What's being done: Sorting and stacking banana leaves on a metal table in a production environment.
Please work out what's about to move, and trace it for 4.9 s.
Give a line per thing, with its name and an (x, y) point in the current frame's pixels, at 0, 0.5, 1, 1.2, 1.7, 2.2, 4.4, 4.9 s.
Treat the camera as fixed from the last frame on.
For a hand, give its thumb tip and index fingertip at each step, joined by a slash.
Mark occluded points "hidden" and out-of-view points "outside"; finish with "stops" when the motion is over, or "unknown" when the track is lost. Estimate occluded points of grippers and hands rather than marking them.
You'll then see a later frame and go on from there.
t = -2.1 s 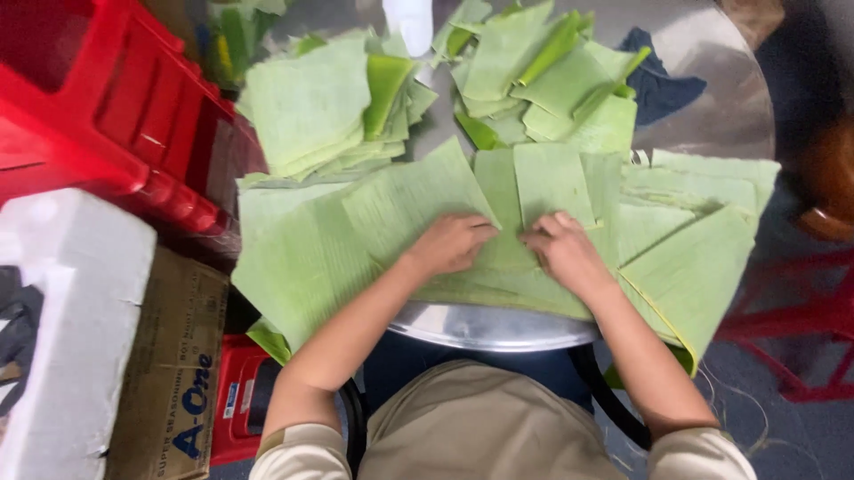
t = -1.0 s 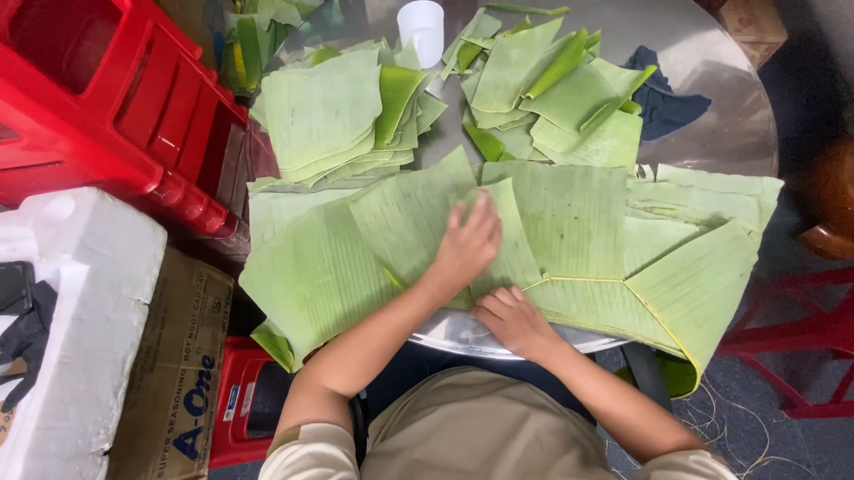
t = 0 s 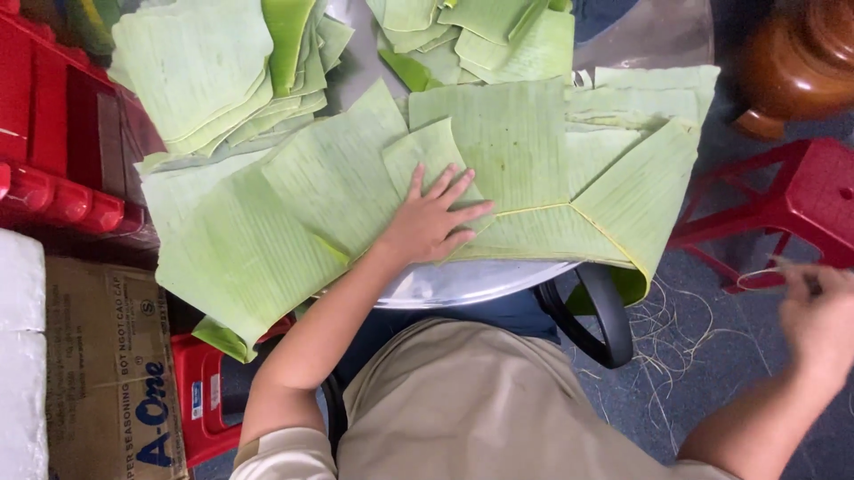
small narrow banana leaf piece: (430, 173) (435, 184) outside outside stops
pale square banana leaf piece: (336, 173) (341, 166) (354, 169) (311, 150) (266, 72) (207, 18) (214, 46) (214, 46)
left hand: (476, 232)/(493, 206) (379, 209)/(351, 173) (301, 205)/(301, 174) (270, 182)/(276, 156) (197, 116)/(224, 94) (115, 68)/(133, 47) (329, 244)/(330, 238) (430, 284)/(425, 269)
right hand: (791, 272)/(789, 273) (458, 199)/(474, 142) outside (445, 33)/(447, 20) (389, 119)/(385, 114) (375, 112)/(372, 132) (682, 221)/(712, 220) (555, 258)/(555, 247)

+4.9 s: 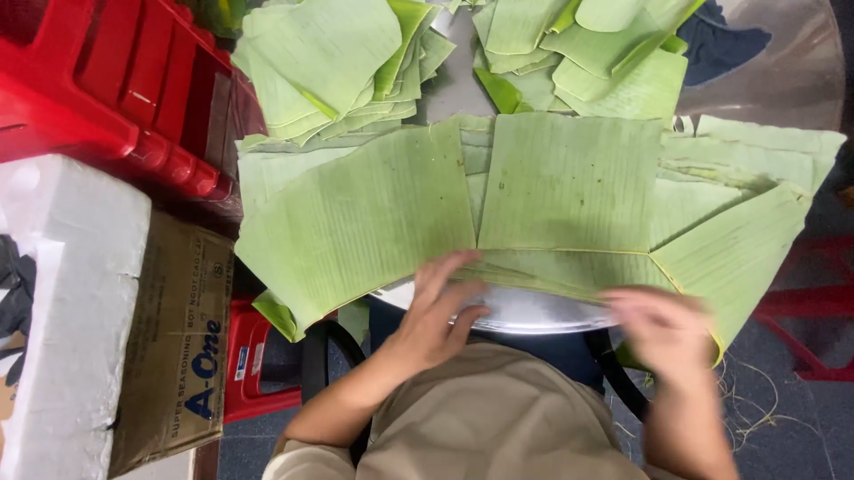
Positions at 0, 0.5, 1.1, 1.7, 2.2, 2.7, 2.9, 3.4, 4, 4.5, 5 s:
long banana leaf with folded tip: (358, 220) (358, 220) (361, 208) (347, 212) (340, 207) (435, 202) (433, 237) (344, 215) stops
square banana leaf piece with dark spots: (571, 183) (571, 183) (583, 173) (620, 223) (674, 165) outside (485, 74) (431, 172) stops
long banana leaf with yellow edge: (727, 256) (727, 256) (727, 256) (766, 284) (751, 249) (730, 201) (719, 176) (674, 222) (680, 205) (661, 211) (661, 211)
left hand: (485, 306)/(484, 290) (440, 274)/(442, 248) (469, 243)/(485, 219) (477, 236)/(487, 187) (455, 233)/(445, 234) (576, 231)/(579, 226) (595, 259)/(600, 225) (478, 215)/(498, 204) (504, 211)/(526, 193) (491, 228)/(509, 208) (487, 243)/(512, 216)

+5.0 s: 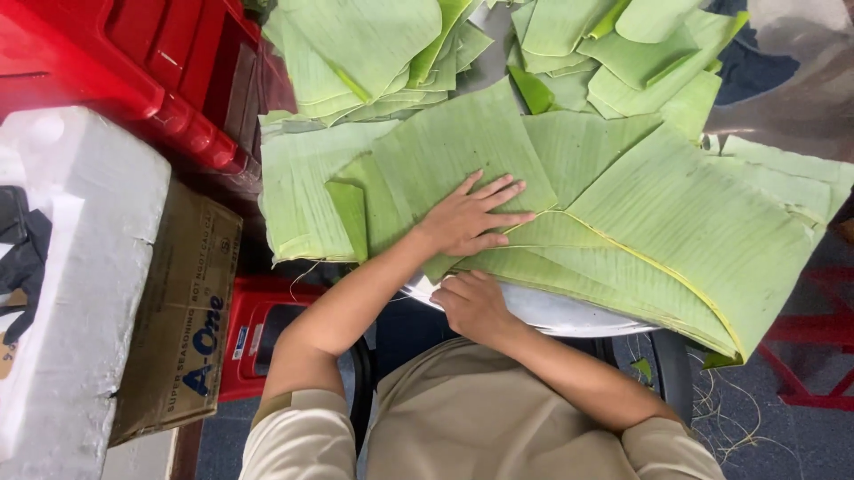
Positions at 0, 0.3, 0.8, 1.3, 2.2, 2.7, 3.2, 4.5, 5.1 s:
long banana leaf with yellow edge: (694, 227) (694, 227) (694, 227) (694, 227) (694, 227) (694, 227) (694, 227) (694, 227) (711, 240)
left hand: (509, 242)/(534, 218) (510, 236)/(530, 219) (504, 225)/(527, 215) (502, 222)/(526, 213) (493, 193)/(524, 185) (511, 207)/(525, 199) (502, 208)/(505, 201) (534, 202)/(557, 185) (533, 197)/(557, 188)
right hand: (430, 294)/(438, 299) (530, 303)/(527, 305) (482, 296)/(475, 308) (593, 283)/(587, 289) (483, 241)/(486, 230) (517, 227)/(522, 219) (504, 229)/(511, 220) (510, 223)/(518, 221) (587, 249)/(591, 252)

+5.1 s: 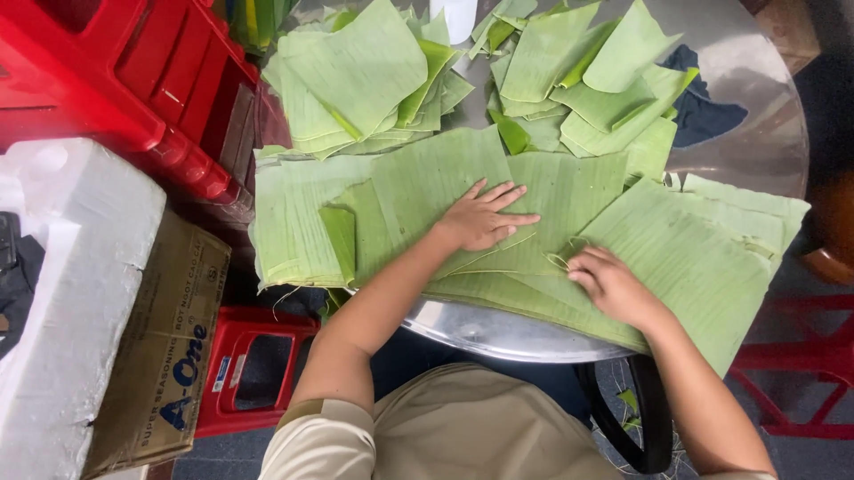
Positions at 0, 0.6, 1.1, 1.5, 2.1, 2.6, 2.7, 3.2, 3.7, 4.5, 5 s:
square banana leaf piece with dark spots: (444, 189) (445, 194) (459, 206) (458, 209) (338, 79) (342, 100) stops
long banana leaf with yellow edge: (678, 267) (703, 274) (689, 170) (675, 163) (640, 180) (599, 190) (589, 200) (572, 209) (564, 199) (571, 210) (560, 208)
thin yellow leaf rib strip: hidden hidden (696, 266) (686, 211) (670, 218) (609, 233) (598, 242) (616, 245) (621, 235) (623, 246) (598, 250)
left hand: (515, 227)/(537, 219) (531, 246)/(540, 235) (417, 157)/(389, 133) (388, 167)/(386, 146) (259, 36)/(251, 33) (419, 177)/(419, 157) (468, 224)/(476, 200) (554, 298)/(578, 266) (556, 305)/(583, 263) (513, 289)/(540, 260) (496, 251)/(520, 237)
right hand: (567, 277)/(570, 279) (600, 247)/(602, 246) (563, 160)/(567, 162) (548, 186)/(550, 186) (516, 265)/(514, 272) (444, 301)/(443, 302) (438, 312)/(435, 307) (416, 329)/(418, 328) (459, 345)/(455, 350) (620, 357)/(610, 362) (492, 291)/(495, 281)

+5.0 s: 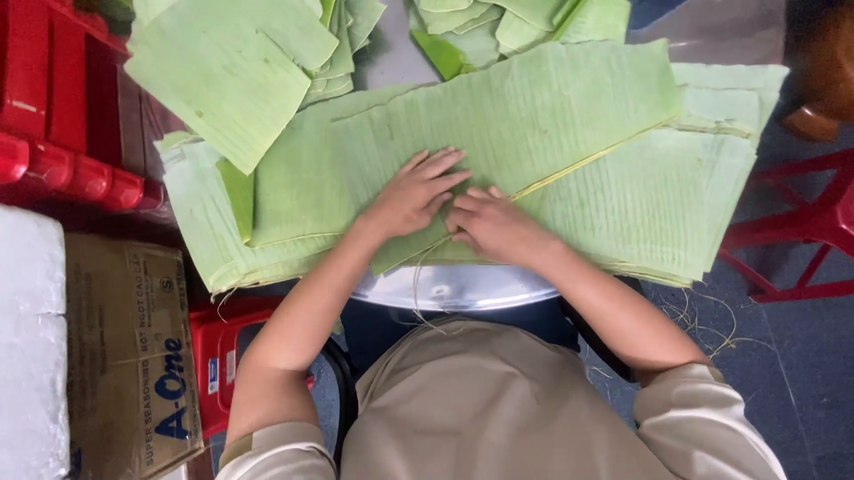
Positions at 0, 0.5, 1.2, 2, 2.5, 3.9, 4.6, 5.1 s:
long banana leaf with yellow edge: (507, 133) (508, 128) (513, 132) (479, 137) (477, 141) (467, 145) (462, 156) (454, 159)
thin yellow leaf rib strip: (554, 176) (550, 176) (569, 171) (537, 187) (496, 196) (563, 258) (586, 286) (709, 328)
left hand: (450, 196)/(472, 175) (455, 201)/(481, 176) (459, 197)/(482, 180) (531, 189)/(555, 172) (533, 192)/(558, 177) (560, 198)/(575, 166) (630, 180)/(641, 145) (639, 191)/(644, 148)
right hand: (453, 241)/(454, 230) (448, 252)/(453, 235) (476, 237)/(482, 222) (423, 237)/(425, 230) (437, 247)/(450, 246) (560, 305)/(549, 304) (572, 329)/(566, 337) (731, 376)/(723, 370)

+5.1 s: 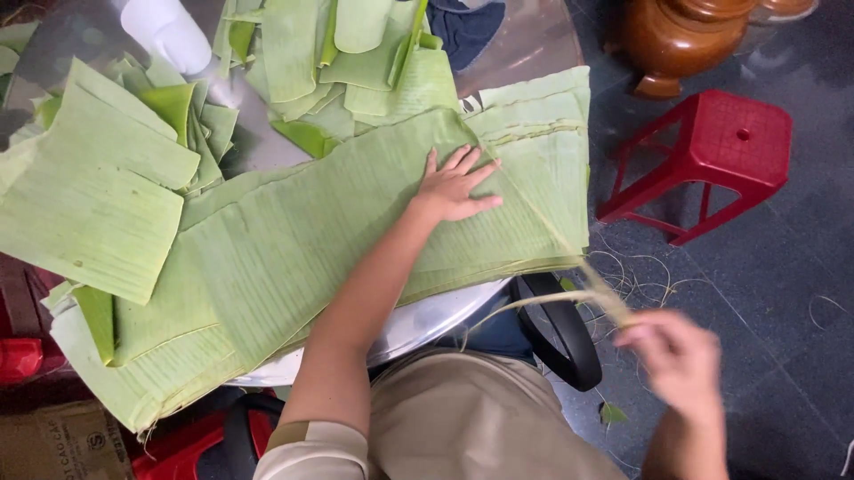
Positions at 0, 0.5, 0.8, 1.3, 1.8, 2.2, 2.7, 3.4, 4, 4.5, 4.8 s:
long banana leaf with yellow edge: (340, 220) (352, 219) (339, 235) (307, 230) (305, 239) (352, 207) (387, 213) stops
thin yellow leaf rib strip: (600, 293) (822, 286) hidden hidden hidden hidden hidden hidden hidden hidden hidden
left hand: (503, 198)/(498, 160) (474, 180)/(473, 174) (457, 151)/(457, 158) (248, 274)/(216, 264) (258, 291)/(237, 283) (405, 240)/(402, 224) (399, 298)/(402, 263) stops
right hand: (631, 329)/(624, 325) (808, 302)/(802, 304) (539, 252)/(556, 237) (391, 275)/(358, 244) (384, 269)/(360, 242) (405, 251)/(417, 222) (422, 237)/(428, 205) (408, 259)/(416, 221) (406, 262)/(416, 223) (412, 261)/(419, 236) (415, 260)/(421, 237)

